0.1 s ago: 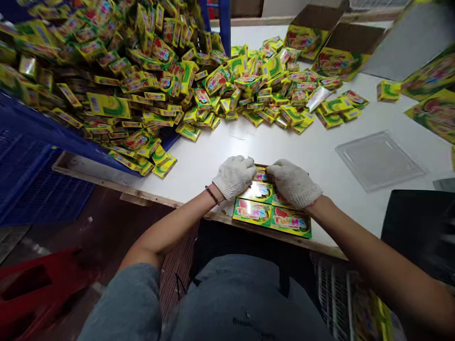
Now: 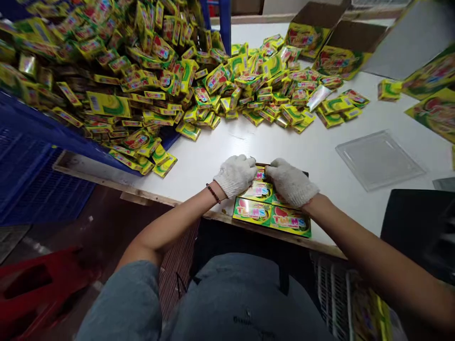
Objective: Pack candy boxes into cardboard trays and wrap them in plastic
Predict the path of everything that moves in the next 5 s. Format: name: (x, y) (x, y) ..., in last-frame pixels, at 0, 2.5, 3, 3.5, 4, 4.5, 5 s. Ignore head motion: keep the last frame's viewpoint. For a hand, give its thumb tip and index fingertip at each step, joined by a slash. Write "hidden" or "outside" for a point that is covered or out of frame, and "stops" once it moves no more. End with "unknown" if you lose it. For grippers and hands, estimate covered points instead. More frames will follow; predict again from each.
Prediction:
yellow-green candy box: hidden hidden hidden (232, 138) (294, 174) (293, 178) (287, 180)

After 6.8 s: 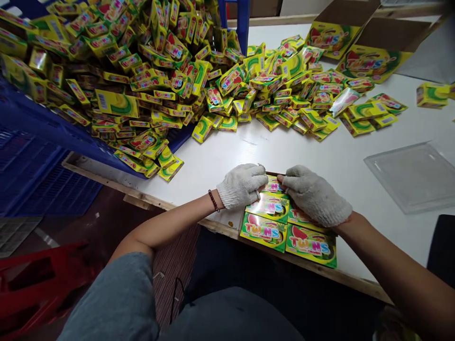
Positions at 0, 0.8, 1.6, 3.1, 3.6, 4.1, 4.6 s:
clear plastic lid: (415, 176) (415, 176) (415, 176) (426, 171) outside hidden (422, 254)
clear plastic lid: (415, 177) (415, 177) (415, 177) (421, 172) (450, 160) outside (364, 206)
right hand: (282, 181)/(276, 186) (292, 173)/(285, 168) (304, 180)/(291, 177) (369, 177)/(382, 173) unknown

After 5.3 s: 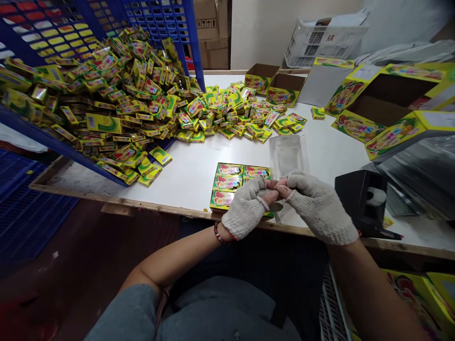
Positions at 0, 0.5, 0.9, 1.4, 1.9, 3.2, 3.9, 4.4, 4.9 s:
clear plastic lid: (289, 173) (258, 171) (245, 170) (243, 188) (246, 185) stops
clear plastic lid: (289, 173) (297, 162) stops
left hand: (287, 194)/(279, 190) (301, 132)/(292, 133) (226, 153)/(221, 144) (220, 163)/(219, 169) (261, 176)/(268, 176) (269, 196)/(273, 174) (269, 194)/(272, 172) (271, 199)/(274, 176) (272, 201)/(273, 177)

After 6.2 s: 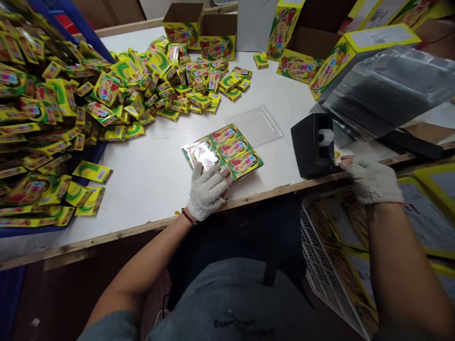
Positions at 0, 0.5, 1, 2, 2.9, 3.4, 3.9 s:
left hand: (224, 189)/(230, 183) (222, 187)/(222, 194) (222, 189)/(220, 193) (232, 192)/(229, 188) (221, 183)/(222, 185) (221, 186)/(221, 188) (219, 193)/(222, 194)
right hand: (339, 166)/(339, 168) (336, 175)/(346, 181) (295, 185)/(302, 194) (228, 185)/(234, 194) (330, 157)/(332, 162) (330, 178)/(330, 185) (272, 189)/(278, 201)

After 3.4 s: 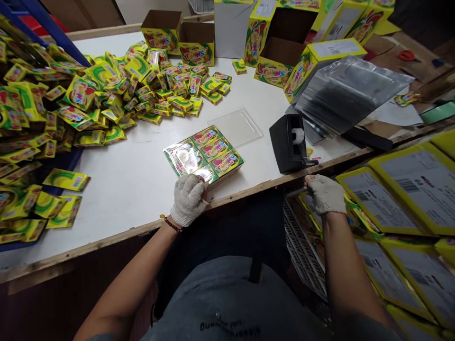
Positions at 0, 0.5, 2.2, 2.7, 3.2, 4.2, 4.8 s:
cardboard tray filled with candy boxes: (203, 159) (206, 162) (193, 171) (192, 172) (194, 163) stops
clear plastic lid: (203, 157) (206, 161) (193, 170) (191, 171) (194, 161) stops
left hand: (205, 187)/(206, 189) (204, 194)/(207, 195) (185, 196)/(180, 189) (185, 207)/(194, 202) (198, 196)/(204, 195) (212, 186)/(207, 191) (209, 194)/(210, 188)
right hand: (306, 174)/(306, 180) (252, 186)/(259, 197) (322, 164)/(314, 166) (308, 173)/(314, 182) (286, 182)/(294, 189) (213, 192)/(221, 197) (199, 153)/(199, 136)

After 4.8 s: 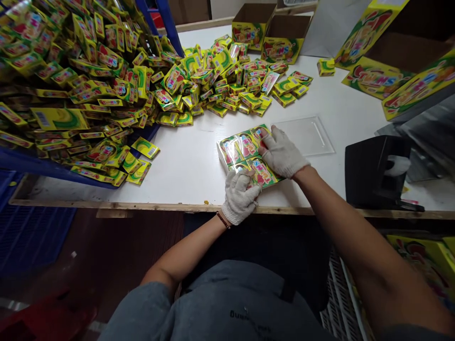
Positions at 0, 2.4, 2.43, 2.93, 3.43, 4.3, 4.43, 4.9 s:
empty yellow cardboard tray: (382, 68) (382, 68) (382, 68) (382, 68) (382, 68) (372, 62) (371, 61) (333, 50)
left hand: (256, 194)/(259, 188) (245, 158)/(243, 154) (243, 157)/(241, 154) (237, 164)/(240, 167) (207, 155)/(201, 146) (253, 152)/(253, 145) (251, 156)/(253, 149) (250, 160)/(253, 151)
right hand: (257, 149)/(260, 132) outside outside (267, 149)/(266, 138) (273, 120)/(272, 108) (343, 94)/(353, 87) (341, 99)/(348, 92) (318, 82)/(318, 82)

